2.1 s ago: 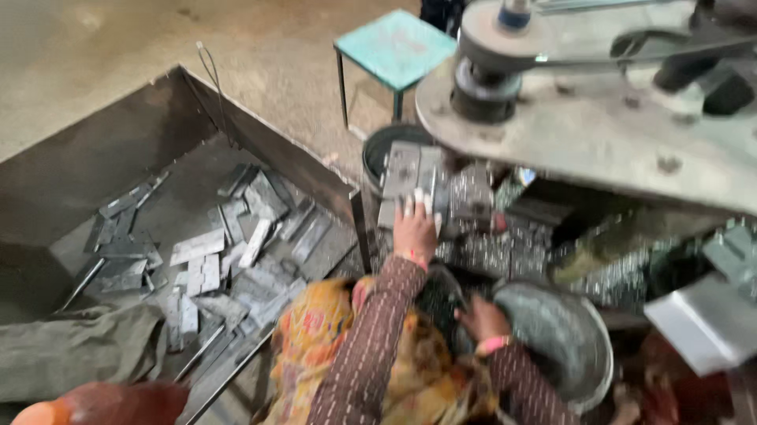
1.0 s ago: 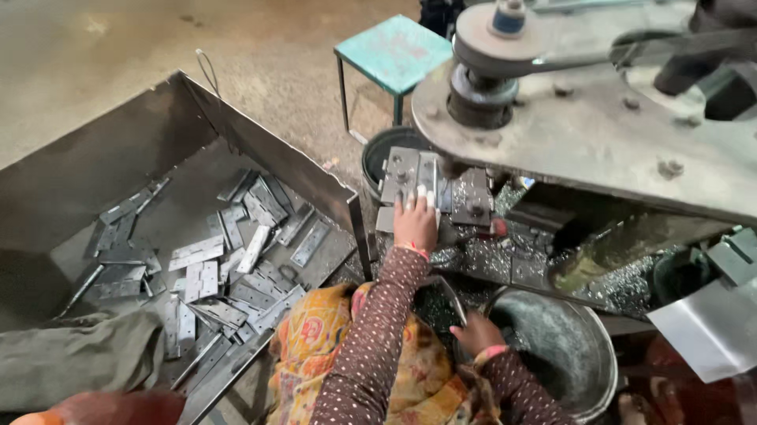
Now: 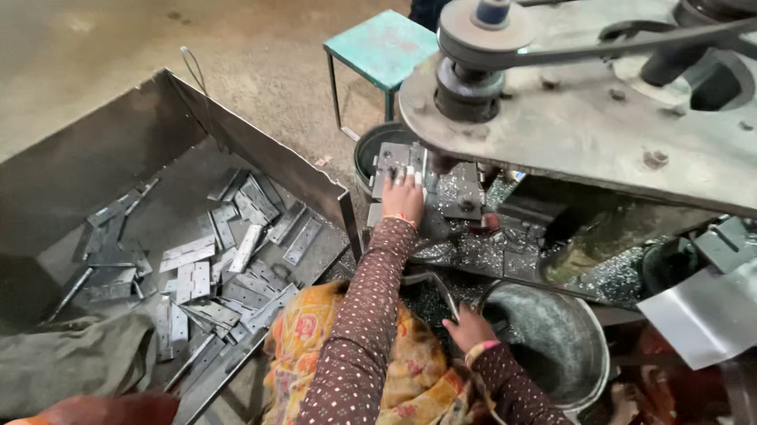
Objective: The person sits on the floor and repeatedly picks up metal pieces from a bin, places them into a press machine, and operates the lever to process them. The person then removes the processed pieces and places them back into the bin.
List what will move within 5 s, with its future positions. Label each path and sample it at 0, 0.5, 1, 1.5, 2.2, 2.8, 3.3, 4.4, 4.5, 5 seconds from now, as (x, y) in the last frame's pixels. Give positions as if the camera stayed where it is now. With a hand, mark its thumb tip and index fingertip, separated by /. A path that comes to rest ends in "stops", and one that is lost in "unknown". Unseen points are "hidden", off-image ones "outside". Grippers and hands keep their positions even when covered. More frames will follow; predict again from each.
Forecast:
bent metal machine lever: (445, 295) (466, 294) (459, 298) (453, 303) (445, 283) (443, 300) (442, 300) (441, 308) (443, 298) (446, 293)
steel butt hinge: (423, 171) (431, 231) (403, 215) (414, 216) (417, 233) (419, 214) (415, 208) (420, 192) (418, 183) (418, 176)
left hand: (416, 202)/(416, 198) (425, 256)/(426, 237) (433, 219)/(427, 209) (427, 244)/(412, 228) (433, 261)/(414, 254) (422, 242)/(415, 227) (417, 237)/(411, 226) (418, 224)/(418, 213) (415, 231)/(416, 219) (417, 213)/(415, 200)
right hand: (444, 324)/(461, 317) (496, 273)/(518, 266) (484, 283)/(503, 275) (471, 291)/(484, 282) (434, 296)/(458, 286) (443, 325)/(459, 313) (445, 329)/(460, 314) (442, 334)/(459, 326) (439, 326)/(457, 315) (445, 323)/(464, 307)

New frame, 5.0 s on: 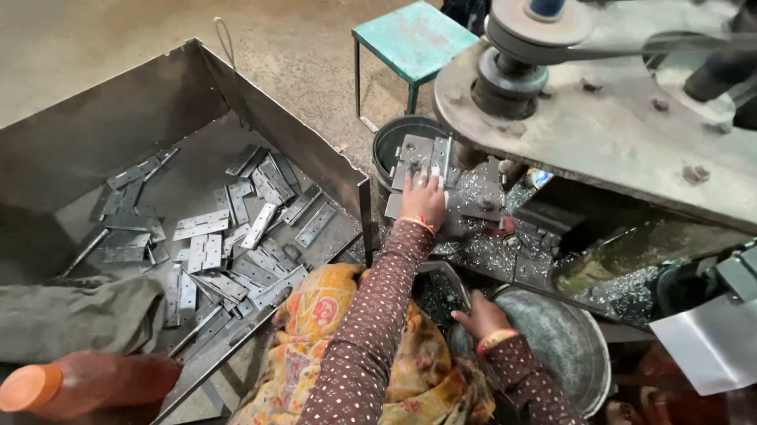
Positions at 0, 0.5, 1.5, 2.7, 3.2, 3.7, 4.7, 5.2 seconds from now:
bent metal machine lever: (457, 283) (460, 285) (458, 275) (461, 279) (458, 270) (452, 288) (454, 270) (454, 268)
steel butt hinge: (445, 162) (449, 158) (447, 160) (448, 160) (444, 164) (445, 159) (437, 206) (444, 164)
left hand: (438, 200)/(438, 186) (441, 203)/(440, 197) (437, 190)/(433, 190) (439, 192)/(438, 187) (433, 198)/(431, 199) (436, 188)/(433, 187) (433, 254)/(425, 243) (436, 202)/(430, 195)

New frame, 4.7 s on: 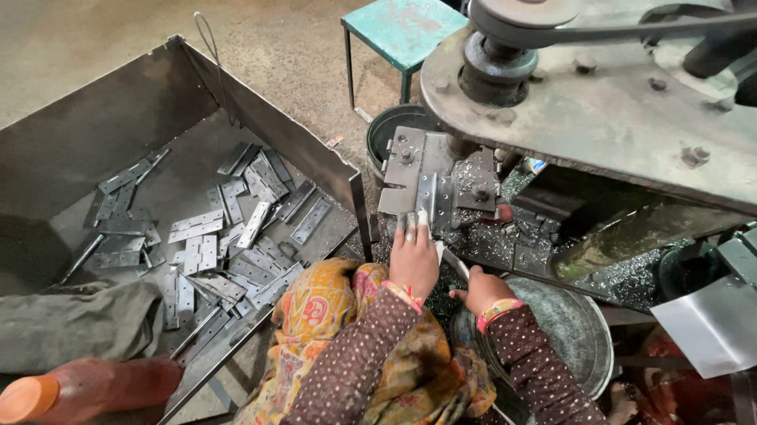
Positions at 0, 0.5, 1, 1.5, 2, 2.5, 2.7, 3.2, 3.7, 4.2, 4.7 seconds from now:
bent metal machine lever: (455, 263) (455, 261) (456, 284) (462, 261) (465, 259) (454, 257) (458, 259) (462, 259) (463, 280) (461, 293) (460, 289)
steel butt hinge: (433, 201) (439, 159) (444, 153) (445, 153) (445, 153) (445, 153) (445, 153) (445, 153) (445, 153) hidden hidden
steel butt hinge: (298, 201) (298, 201) (298, 201) (298, 201) (302, 199) (398, 210) (443, 212) (453, 197) (452, 185) (447, 178) (445, 165)
left hand: (432, 248)/(424, 238) (434, 197)/(428, 191) (434, 192)/(434, 190) (314, 208)/(305, 196) (305, 214)/(303, 213) (384, 225)/(389, 214) (421, 230)/(409, 214) (447, 224)/(440, 212) (450, 217)/(440, 206) (444, 215)/(434, 198) (440, 206)/(438, 193)
right hand: (452, 294)/(477, 280) (453, 292)/(478, 281) (457, 310)/(473, 302) (477, 251)/(492, 240) (481, 254)/(495, 245) (471, 261)/(481, 253) (471, 262)/(483, 254) (475, 260)/(487, 253) (458, 312)/(476, 297) (457, 320)/(472, 317) (456, 321)/(472, 317)

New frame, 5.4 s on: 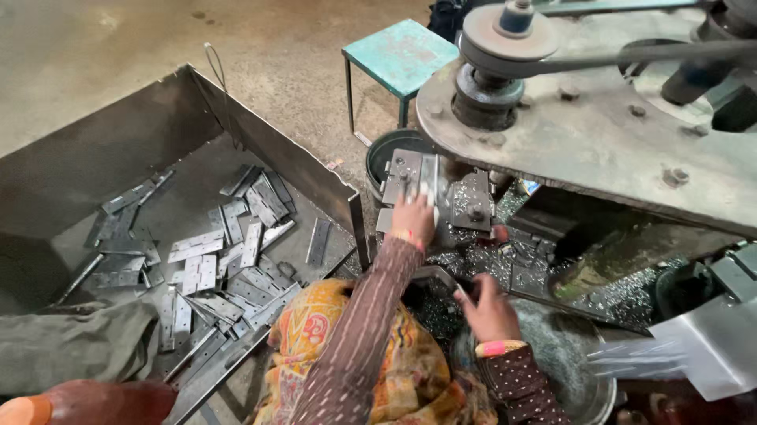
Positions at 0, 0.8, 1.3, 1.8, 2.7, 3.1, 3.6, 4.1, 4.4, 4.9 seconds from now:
bent metal machine lever: (447, 280) (465, 293) (466, 295) (460, 291) (448, 280) (456, 296) (455, 291) (456, 307) (456, 292) (451, 303)
steel butt hinge: (434, 182) (416, 213) (418, 207) (435, 212) (436, 211) (435, 210) (431, 195) (435, 198) (435, 197) (435, 182)
left hand: (428, 213)/(430, 204) (441, 229)/(440, 214) (415, 215)/(394, 196) (429, 241)/(426, 227) (434, 227)/(432, 217) (426, 239)/(427, 231) (431, 225)/(428, 222) (429, 221)/(425, 213) (428, 226)/(425, 219) (435, 213)/(430, 210)
right hand: (459, 296)/(481, 286) (483, 281)/(509, 270) (482, 284)/(503, 271) (474, 286)/(495, 271) (464, 293)/(489, 277) (450, 329)/(472, 308) (453, 326)/(474, 314) (455, 328)/(474, 327) (457, 325)/(476, 318) (449, 328)/(466, 319)

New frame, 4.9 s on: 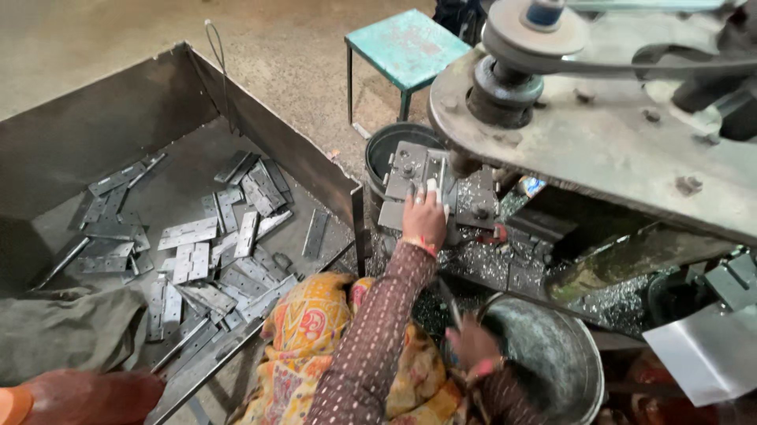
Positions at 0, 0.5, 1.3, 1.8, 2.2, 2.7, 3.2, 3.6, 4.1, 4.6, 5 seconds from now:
bent metal machine lever: (450, 302) (449, 300) (458, 281) (459, 281) (456, 280) (462, 280) (458, 286) (460, 286) (456, 283) (457, 281) (456, 293)
steel butt hinge: (441, 179) (439, 169) (446, 165) stops
steel butt hinge: (316, 234) (316, 234) (327, 221) (331, 225) (332, 224) (324, 218) (372, 197) (444, 223) (446, 211) stops
left hand: (439, 212)/(435, 208) (433, 196)/(432, 191) (323, 228)/(322, 228) (333, 227)/(325, 217) (335, 224)/(333, 224) (325, 226)/(313, 211) (358, 201)/(353, 179) (449, 258)/(431, 247) (439, 235)/(437, 224) (442, 227)/(437, 223) (440, 234)/(440, 225)
right hand: (447, 327)/(464, 319) (447, 325)/(464, 321) (469, 297)/(482, 288) (470, 297)/(483, 288) (466, 295)/(479, 288) (467, 296)/(480, 290) (461, 305)/(475, 295) (457, 307)/(475, 295) (456, 306)/(477, 298) (461, 311)/(478, 302) (458, 326)/(473, 314)

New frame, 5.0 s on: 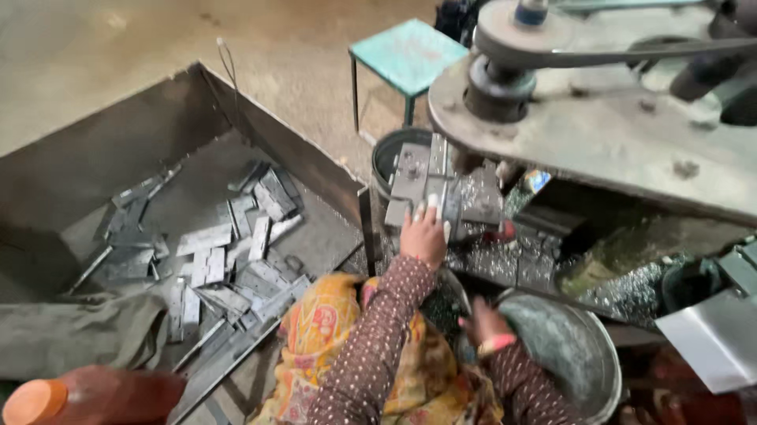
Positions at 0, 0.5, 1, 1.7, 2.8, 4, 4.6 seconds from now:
bent metal machine lever: (458, 290) (460, 303) (461, 296) (461, 279) (476, 288) (471, 283) (457, 308)
steel butt hinge: (442, 204) (445, 205) (445, 190) (445, 176) (444, 185) (437, 221) (442, 209)
left hand: (439, 232)/(438, 223) (443, 238)/(435, 230) (442, 224)/(438, 216) (442, 203)/(440, 197) (439, 219)/(438, 218) (447, 249)/(427, 231) (438, 231)/(434, 221)
right hand: (461, 323)/(476, 311) (457, 326)/(472, 316) (458, 329)/(474, 322) (465, 311)/(485, 303) (496, 263)/(515, 255) (492, 264)/(509, 253) (453, 334)/(468, 320)

